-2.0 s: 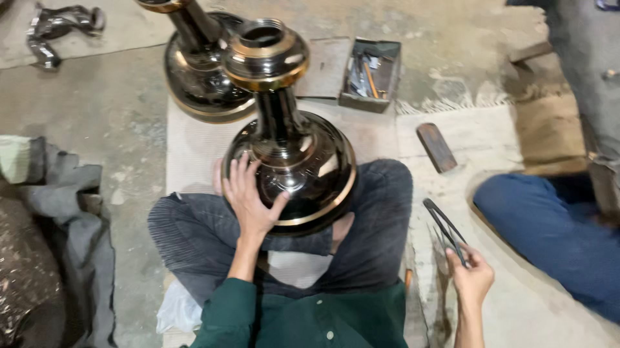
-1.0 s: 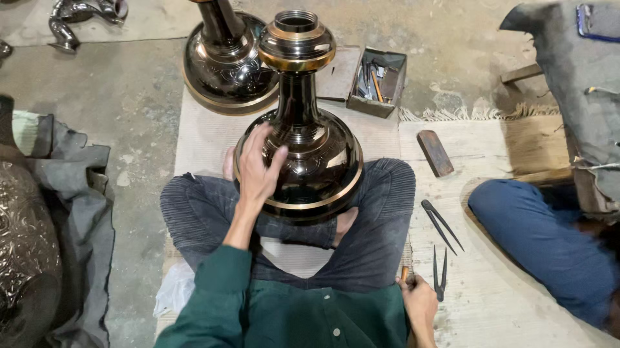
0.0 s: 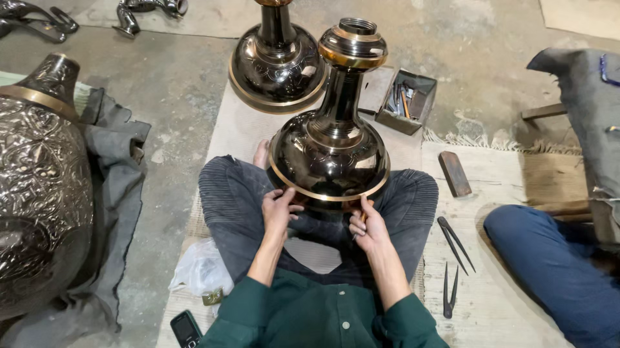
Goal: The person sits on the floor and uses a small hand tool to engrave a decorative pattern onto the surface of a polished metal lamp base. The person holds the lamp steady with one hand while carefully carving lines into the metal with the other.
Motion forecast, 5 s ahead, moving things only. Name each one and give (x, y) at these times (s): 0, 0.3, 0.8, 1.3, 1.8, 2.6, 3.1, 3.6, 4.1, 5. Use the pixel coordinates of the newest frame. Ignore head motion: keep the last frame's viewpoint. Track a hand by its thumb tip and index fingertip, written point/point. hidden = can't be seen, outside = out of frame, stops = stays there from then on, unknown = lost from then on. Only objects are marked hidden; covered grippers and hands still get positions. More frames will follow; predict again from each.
polished dark metal lamp base with brass bands: (333, 137) (337, 129) (338, 114) (343, 92) (345, 93) (343, 112) (339, 133) (341, 143) (335, 157) (332, 162)
orange-handled engraving tool: (363, 217) (373, 202) (382, 173) (396, 145) (400, 146) (397, 171) (387, 195) (389, 200) (379, 206) (401, 175)
left hand: (291, 189)/(283, 190) (306, 181)/(288, 178) (315, 161)/(290, 154) (329, 136)/(294, 117) (332, 142)/(293, 117) (319, 185)/(298, 145) (291, 181)/(298, 170) (299, 197)/(304, 173) (354, 94)/(320, 72) (352, 102)/(328, 85)
right hand: (364, 195)/(359, 204) (373, 183)/(369, 190) (379, 156)/(374, 167) (393, 129)/(384, 141) (397, 130)/(388, 142) (394, 158)/(387, 168) (387, 186)/(380, 191) (389, 201)/(383, 211) (378, 210)/(369, 219) (416, 185)/(401, 192)

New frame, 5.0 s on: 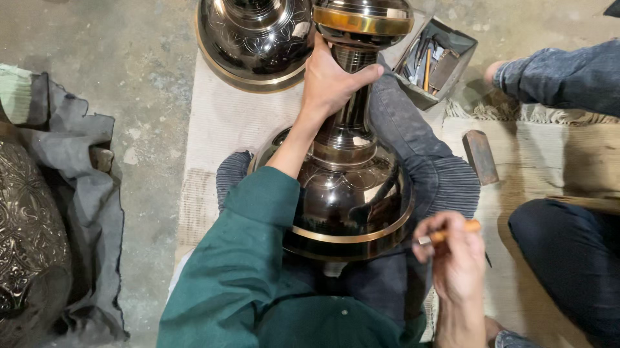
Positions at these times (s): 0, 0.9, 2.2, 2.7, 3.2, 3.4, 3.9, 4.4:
orange-handled engraving tool: (449, 233) (419, 180) (396, 180) (396, 182) (398, 184) (399, 185) (401, 190) (401, 193)
left hand: (377, 70)/(338, 30) (374, 70)/(329, 28) (372, 73)/(326, 37) (372, 72)/(331, 44) (372, 72)/(335, 48) (372, 72)/(339, 50) (372, 71)/(337, 52) (369, 71)/(343, 57)
right hand: (460, 222)/(436, 222) (406, 179)/(428, 156) (356, 182)/(361, 172) (355, 183)/(359, 179) (358, 185)/(360, 182) (357, 188)/(361, 186) (359, 193)/(362, 191) (357, 195)/(363, 195)

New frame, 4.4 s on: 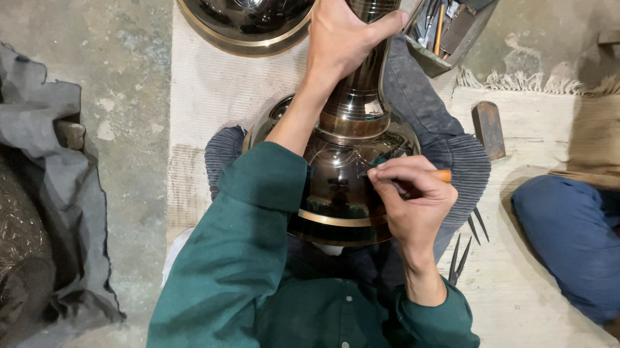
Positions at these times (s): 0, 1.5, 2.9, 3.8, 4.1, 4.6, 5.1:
orange-handled engraving tool: (422, 175) (422, 198) (449, 218) (398, 254) (397, 262) (443, 226) (432, 226)
left hand: (398, 17)/outside (396, 17)/outside (398, 21)/outside (393, 45)/(381, 7) (395, 37)/(375, 4) stops
right hand: (371, 173)/(379, 175) (370, 195)/(378, 200) (438, 198)/(430, 217) (381, 241)/(382, 243) (379, 248)/(380, 250) (415, 228)/(416, 219) (417, 207)/(417, 225)

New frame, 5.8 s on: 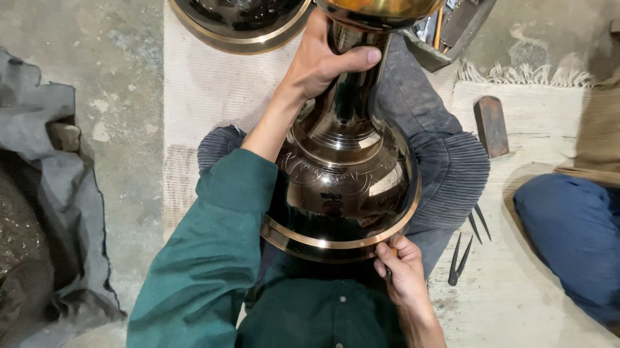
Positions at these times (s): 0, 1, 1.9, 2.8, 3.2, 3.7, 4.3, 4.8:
orange-handled engraving tool: (389, 263) (404, 171) (407, 172) (409, 175) (409, 180) (410, 187) (408, 196) (408, 203)
left hand: (373, 60)/(367, 11) (379, 61)/(369, 24) (379, 60)/(369, 24) (379, 52)/(369, 36) (378, 51)/(368, 37) (376, 47)/(365, 47) stops
right hand: (381, 244)/(380, 248) (363, 172)/(373, 160) (364, 172)/(370, 170) (365, 177)/(373, 179) (364, 182)/(373, 186) (364, 187)/(373, 191) (364, 194)/(373, 202) (363, 201)/(371, 210)

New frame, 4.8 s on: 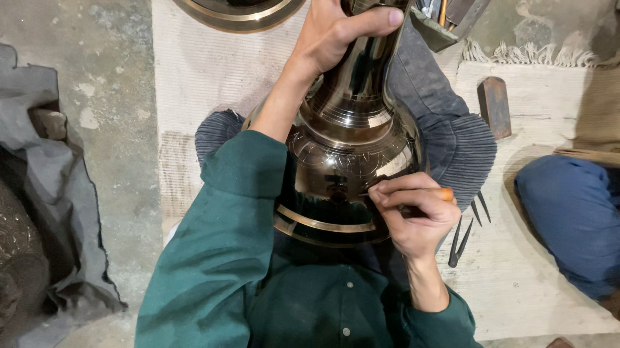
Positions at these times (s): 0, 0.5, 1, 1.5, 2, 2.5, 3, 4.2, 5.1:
orange-handled engraving tool: (421, 193) (420, 204) (418, 214) (420, 218) (392, 256) (413, 250) (429, 185) (410, 167) (413, 169)
left hand: (391, 21)/(378, 24) (390, 20)/(379, 25) (391, 19)/(379, 29) (391, 21)/(381, 16) (397, 9)/outside (403, 22)/outside (407, 17)/outside (405, 19)/(374, 7) (405, 10)/(373, 16)
right hand: (374, 191)/(383, 200) (371, 199)/(384, 211) (373, 209)/(381, 220) (378, 218)/(386, 228) (396, 229)/(391, 244) (407, 218)/(394, 220) (394, 190)/(405, 174) (366, 163)/(373, 166) (368, 165)/(378, 170)

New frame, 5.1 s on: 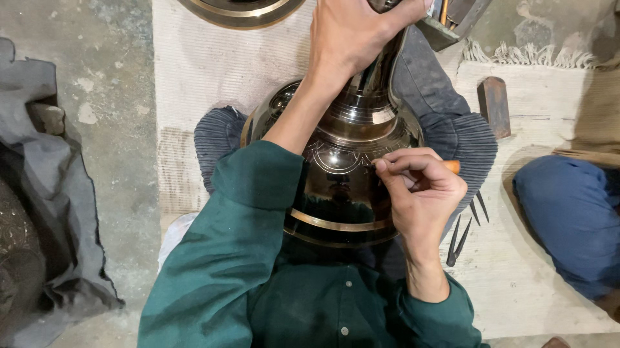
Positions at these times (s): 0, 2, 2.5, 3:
polished dark metal lamp base with brass bands: (352, 132) hidden (353, 122) (353, 119)
orange-handled engraving tool: (425, 166) (427, 194) (425, 204) (424, 208)
right hand: (379, 162)/(389, 168) (378, 186)/(388, 200) (375, 195)/(386, 209) (375, 199)/(384, 214)

